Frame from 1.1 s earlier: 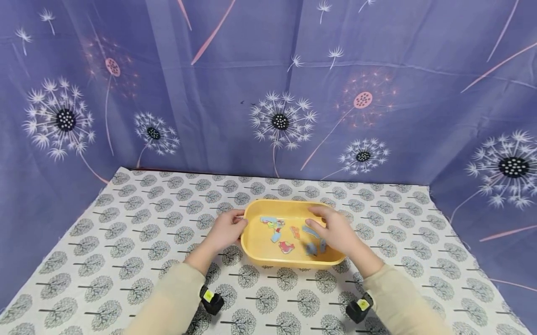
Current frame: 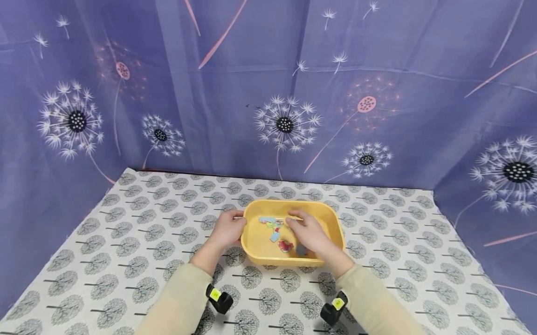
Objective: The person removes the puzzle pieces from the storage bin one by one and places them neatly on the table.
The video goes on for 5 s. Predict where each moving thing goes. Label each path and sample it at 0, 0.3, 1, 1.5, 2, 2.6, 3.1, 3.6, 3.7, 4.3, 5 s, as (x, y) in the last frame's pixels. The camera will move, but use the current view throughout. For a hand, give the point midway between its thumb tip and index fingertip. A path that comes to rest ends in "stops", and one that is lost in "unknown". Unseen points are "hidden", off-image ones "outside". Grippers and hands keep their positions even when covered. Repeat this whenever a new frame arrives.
yellow plastic storage bin: (293, 233) (292, 233) (292, 233) (292, 233) (289, 230) (276, 226) (277, 226) (277, 226) (277, 226) (278, 225) (281, 220)
small light blue puzzle piece: hidden hidden hidden (304, 243) (307, 226) (326, 217) (341, 219) (346, 218) stops
left hand: (249, 217) (249, 217) (249, 217) (249, 217) (246, 214) (234, 210) (234, 209) (233, 210) (233, 210) (233, 206) (235, 202)
right hand: (291, 215) (306, 220) (309, 242) (308, 236) (314, 224) (336, 217) (351, 219) (357, 218) (357, 218) (358, 217) (351, 209)

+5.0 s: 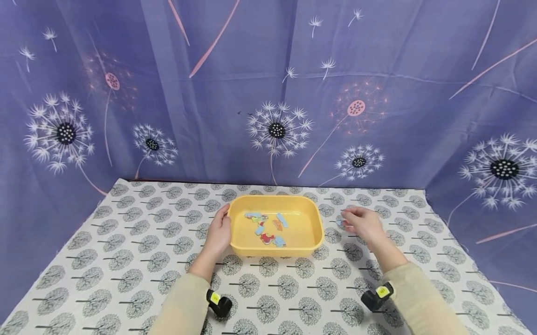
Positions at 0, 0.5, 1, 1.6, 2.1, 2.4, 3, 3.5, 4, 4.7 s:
star-like light blue puzzle piece: (279, 241) (279, 241) (279, 241) (279, 241) (278, 244) (277, 244) (275, 243) (276, 243) (280, 235) (308, 218)
right hand: (345, 211) (320, 208) (292, 218) (281, 232) (277, 243) (275, 245) (276, 243) (279, 242) (285, 229) (315, 215)

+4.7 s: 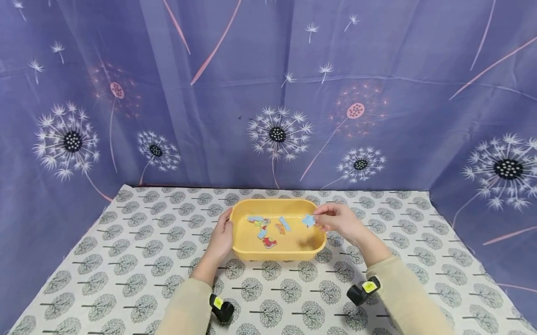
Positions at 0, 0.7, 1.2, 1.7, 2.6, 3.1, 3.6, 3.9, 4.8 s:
star-like light blue puzzle piece: (309, 221) (341, 218) (360, 221) (365, 225) stops
right hand: (317, 218) (350, 216) (369, 219) (374, 223) (372, 216) (347, 209) (322, 207) (307, 207) (289, 221)

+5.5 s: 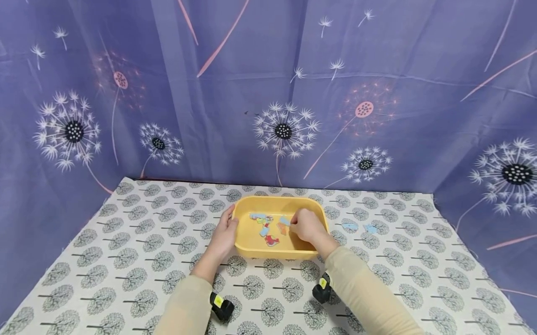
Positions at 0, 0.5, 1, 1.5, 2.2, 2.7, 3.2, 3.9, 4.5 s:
long light blue puzzle piece: (285, 221) (284, 216) (291, 212) (315, 211) (357, 213) (382, 220) (388, 226) (390, 228) (389, 231)
right hand: (295, 228) (294, 219) (302, 211) (325, 206) (367, 208) (392, 213) (398, 217) (408, 223) (403, 217)

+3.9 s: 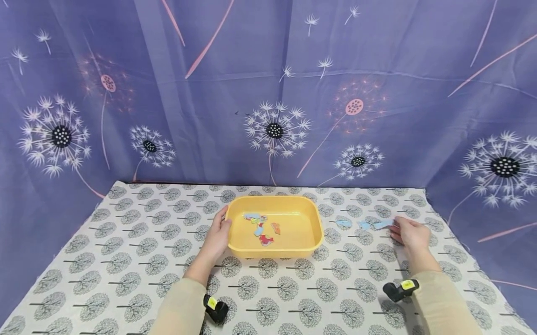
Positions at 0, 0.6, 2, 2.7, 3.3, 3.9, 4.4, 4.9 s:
right hand: (401, 219) (396, 213) (331, 201) (295, 208) (269, 226) (268, 241) (270, 242) (270, 236)

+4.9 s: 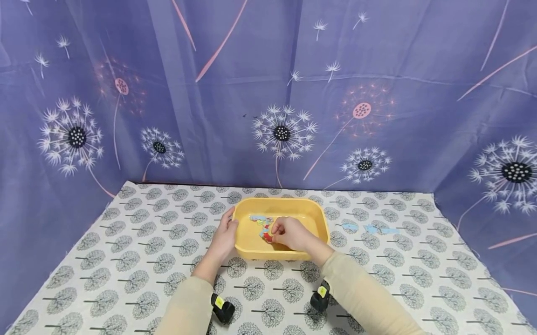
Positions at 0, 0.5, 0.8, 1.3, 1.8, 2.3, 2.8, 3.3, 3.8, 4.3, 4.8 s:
red puzzle piece: (268, 236) (272, 229) (278, 226) (291, 220) (311, 215) (335, 215) (360, 218) (388, 219) (401, 222) (408, 229) (410, 234)
right hand: (276, 237) (280, 230) (287, 227) (298, 221) (320, 217) (342, 218) (367, 220) (397, 219) (410, 222) (416, 230) (419, 233)

